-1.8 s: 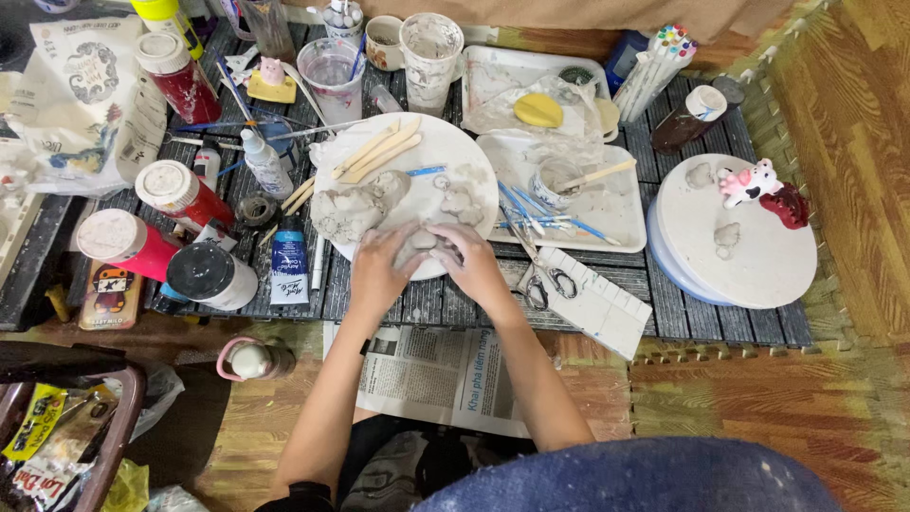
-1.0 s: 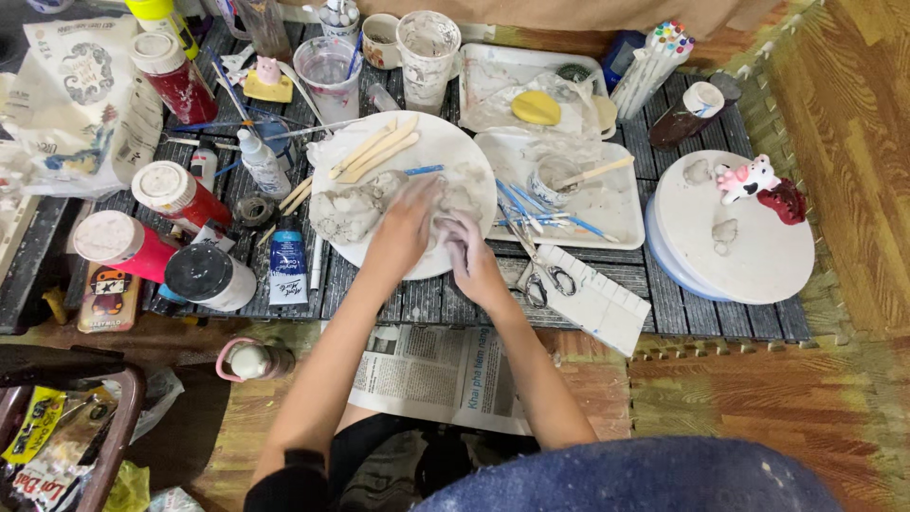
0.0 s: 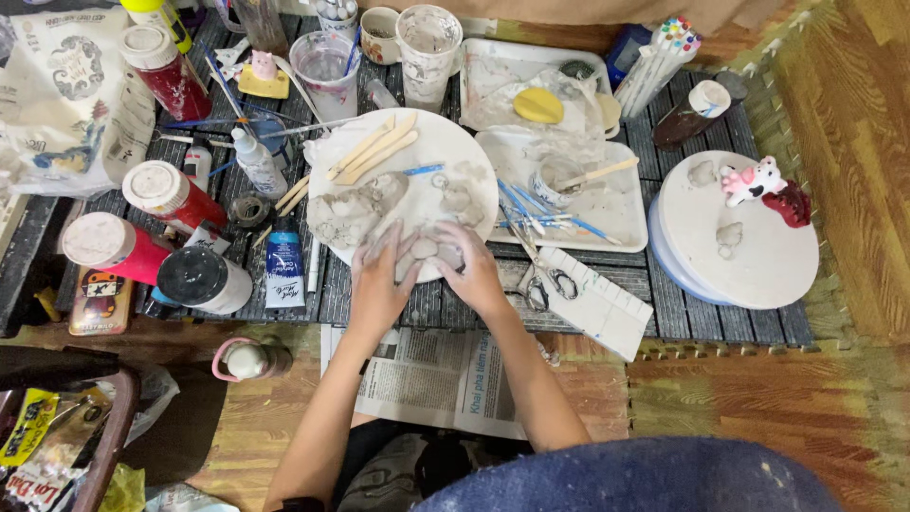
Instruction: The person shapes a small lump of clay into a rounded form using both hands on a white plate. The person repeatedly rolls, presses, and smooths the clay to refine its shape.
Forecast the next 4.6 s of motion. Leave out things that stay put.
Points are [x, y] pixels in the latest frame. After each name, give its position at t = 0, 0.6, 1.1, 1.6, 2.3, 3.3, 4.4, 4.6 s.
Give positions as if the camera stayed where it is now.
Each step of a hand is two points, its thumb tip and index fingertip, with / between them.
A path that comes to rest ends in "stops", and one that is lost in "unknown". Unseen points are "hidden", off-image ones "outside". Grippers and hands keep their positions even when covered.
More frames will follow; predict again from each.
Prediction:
small rounded clay ball: [424, 247] [422, 245] hidden hidden [431, 239] [398, 238] [435, 197] [435, 197]
round white turntable plate: [404, 193] [404, 193] [404, 193] [404, 193] [404, 193] [400, 189] [407, 175] [407, 175]
large rough clay lump: [354, 210] [354, 210] [347, 197] [343, 176] [365, 131] stops
tiny pinch of clay: hidden hidden hidden hidden [467, 249] [447, 260] hidden hidden
left hand: [420, 265]/[399, 218] [416, 262]/[392, 222] [359, 221]/[341, 189] [360, 221]/[345, 195] [387, 272]/[375, 260] [410, 259]/[395, 221] [455, 263]/[487, 218] [424, 246]/[449, 205]
right hand: [432, 259]/[440, 221] [433, 259]/[438, 220] [369, 208]/[359, 186] [373, 210]/[378, 205] [462, 234]/[454, 229] [453, 253]/[441, 243] [503, 238]/[512, 165] [472, 293]/[466, 200]

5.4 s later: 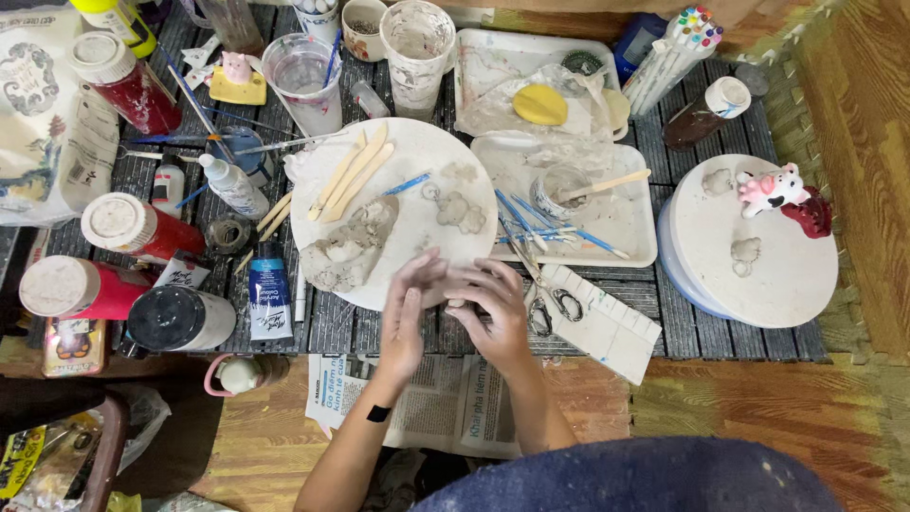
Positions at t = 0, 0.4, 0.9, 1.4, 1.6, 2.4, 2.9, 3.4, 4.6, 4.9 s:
tiny pinch of clay: [455, 300] [451, 290] [441, 293] [440, 294] [440, 295] [462, 283] [441, 298] [433, 298] [456, 253] hidden
left hand: [413, 289]/[427, 255] [440, 312]/[436, 282] [436, 304]/[437, 288] [435, 306]/[432, 283] [434, 302]/[434, 279] [357, 262]/[352, 252] [432, 309]/[432, 290] [432, 312]/[427, 289] [416, 309]/[419, 293] [391, 287]/[388, 278]
right hand: [447, 307]/[452, 293] [455, 295]/[454, 276] [448, 301]/[446, 286] [449, 298]/[447, 284] [449, 303]/[444, 288] [459, 288]/[457, 274] [450, 298]/[445, 291] [442, 303]/[441, 289] [453, 258]/[451, 236] [429, 253]/[425, 241]

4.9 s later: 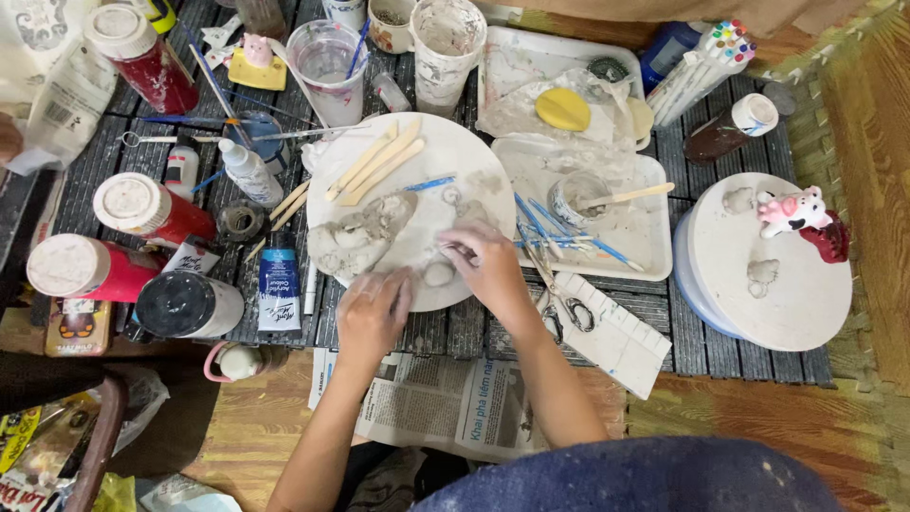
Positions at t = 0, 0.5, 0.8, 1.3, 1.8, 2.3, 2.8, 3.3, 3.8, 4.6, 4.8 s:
left hand: [405, 282]/[404, 272] [413, 276]/[415, 257] [421, 282]/[416, 245] [428, 291]/[416, 254] [429, 290]/[420, 253] [430, 293]/[411, 254] [427, 291]/[407, 257] [426, 292]/[401, 252] [427, 291]/[398, 251] [429, 297]/[422, 262] [427, 296]/[403, 254]
right hand: [447, 250]/[443, 237] [437, 260]/[433, 253] [444, 262]/[440, 250] [449, 267]/[440, 253] [450, 290]/[447, 258] [443, 290]/[437, 261] [437, 291]/[435, 264] [429, 285]/[424, 267] [439, 287]/[436, 258] stops

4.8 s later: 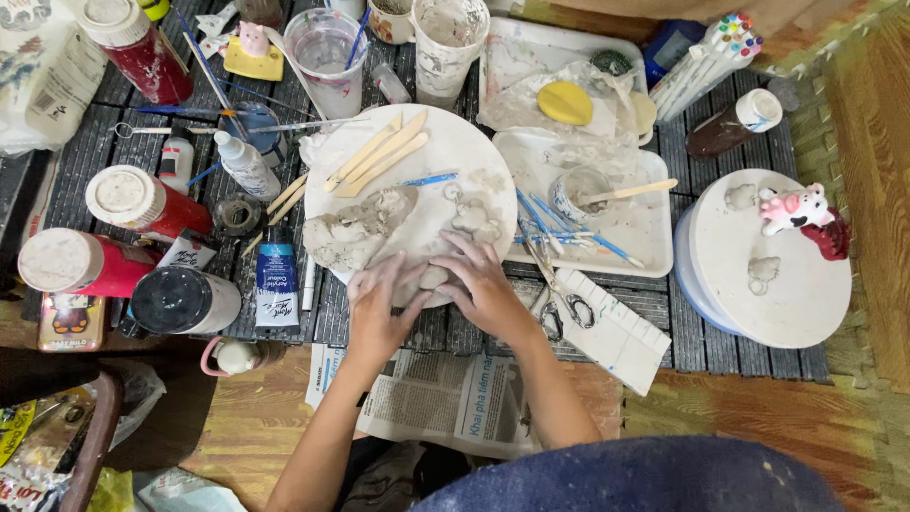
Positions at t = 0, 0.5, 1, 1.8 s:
left hand: [427, 296]/[403, 254] [425, 294]/[402, 263] [420, 302]/[404, 272] [427, 301]/[397, 260]

